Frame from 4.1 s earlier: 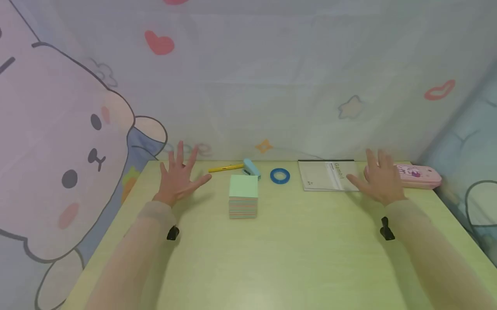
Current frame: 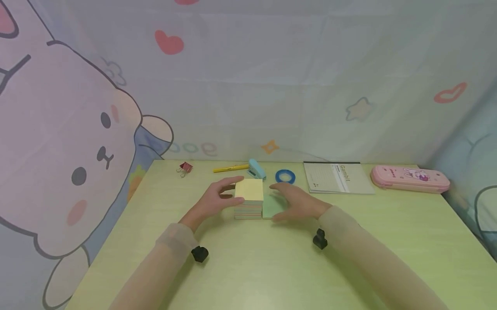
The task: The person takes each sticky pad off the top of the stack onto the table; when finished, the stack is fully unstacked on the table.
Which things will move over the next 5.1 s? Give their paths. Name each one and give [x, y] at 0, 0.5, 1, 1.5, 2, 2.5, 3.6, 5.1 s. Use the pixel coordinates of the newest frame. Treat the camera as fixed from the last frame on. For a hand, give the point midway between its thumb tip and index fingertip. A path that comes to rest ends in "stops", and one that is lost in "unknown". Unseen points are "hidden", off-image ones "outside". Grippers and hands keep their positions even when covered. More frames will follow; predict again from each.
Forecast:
yellow sticky pad: [249, 189] [249, 189] [252, 189] [275, 189] [299, 198] [302, 206] stops
right hand: [268, 199] [248, 188] [249, 189] [270, 189] [293, 196] [296, 204] [294, 203] [248, 190]

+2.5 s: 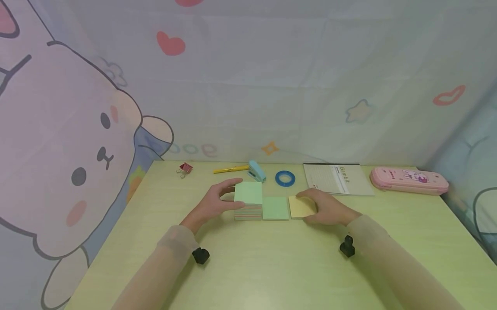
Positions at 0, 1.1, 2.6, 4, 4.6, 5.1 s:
green sticky pad: [248, 193] [248, 193] [249, 192] [328, 206] stops
right hand: [296, 205] [294, 204] [248, 191] [319, 204] [321, 205] [299, 191]

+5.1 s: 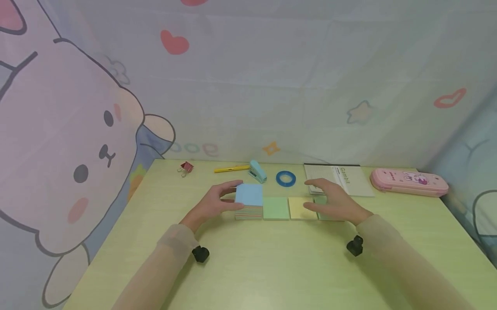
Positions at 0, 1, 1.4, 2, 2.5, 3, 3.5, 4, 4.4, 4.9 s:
blue sticky pad: [249, 195] [263, 193] [315, 193] [358, 204] [357, 208] stops
right hand: [300, 192] [257, 192] [305, 191] [346, 200] [344, 207] [344, 207] [330, 194] [271, 190] [248, 192] [256, 195]

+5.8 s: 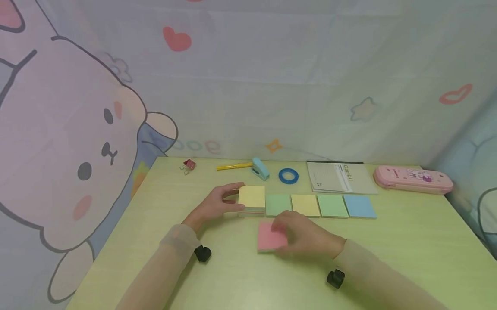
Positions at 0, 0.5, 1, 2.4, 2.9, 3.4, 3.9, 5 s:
pink sticky pad: [272, 237] [272, 239] [255, 234] stops
yellow sticky pad: [252, 196] [252, 196] [252, 196] [252, 196] [252, 196] [251, 196] [256, 195] [286, 235]
right hand: [272, 235] [278, 238] [264, 233] [266, 217] [252, 195] [248, 196] [253, 197] [282, 235]

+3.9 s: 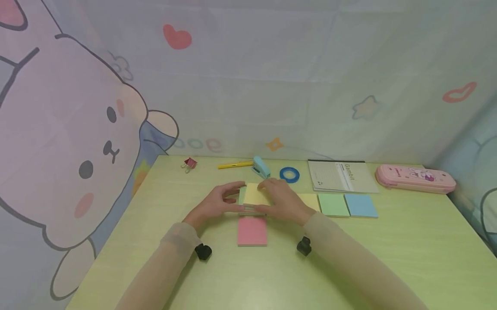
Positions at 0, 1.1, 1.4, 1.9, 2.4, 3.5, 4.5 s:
yellow sticky pad: [257, 194] [286, 233] [285, 232] stops
green sticky pad: [241, 196] [241, 196] [241, 196] [241, 196] [241, 196] [241, 196] [291, 204]
right hand: [254, 196] [283, 234] [282, 233] [279, 233] [279, 233] [259, 200] [287, 204]

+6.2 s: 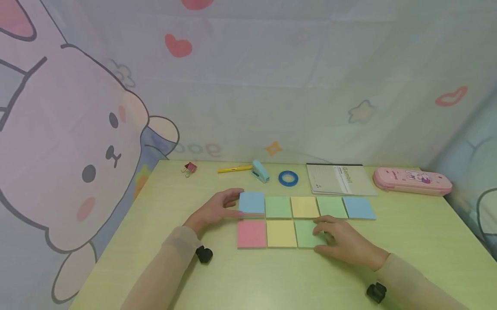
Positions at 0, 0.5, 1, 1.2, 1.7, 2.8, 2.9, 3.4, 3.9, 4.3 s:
blue sticky pad: [252, 202] [252, 202] [252, 202] [252, 202] [252, 202] [292, 210] [301, 214] [337, 230] [343, 236] [342, 235]
right hand: [308, 237] [308, 235] [281, 211] [267, 205] [253, 200] [290, 209] [298, 213] [331, 230] [338, 236] [337, 235]

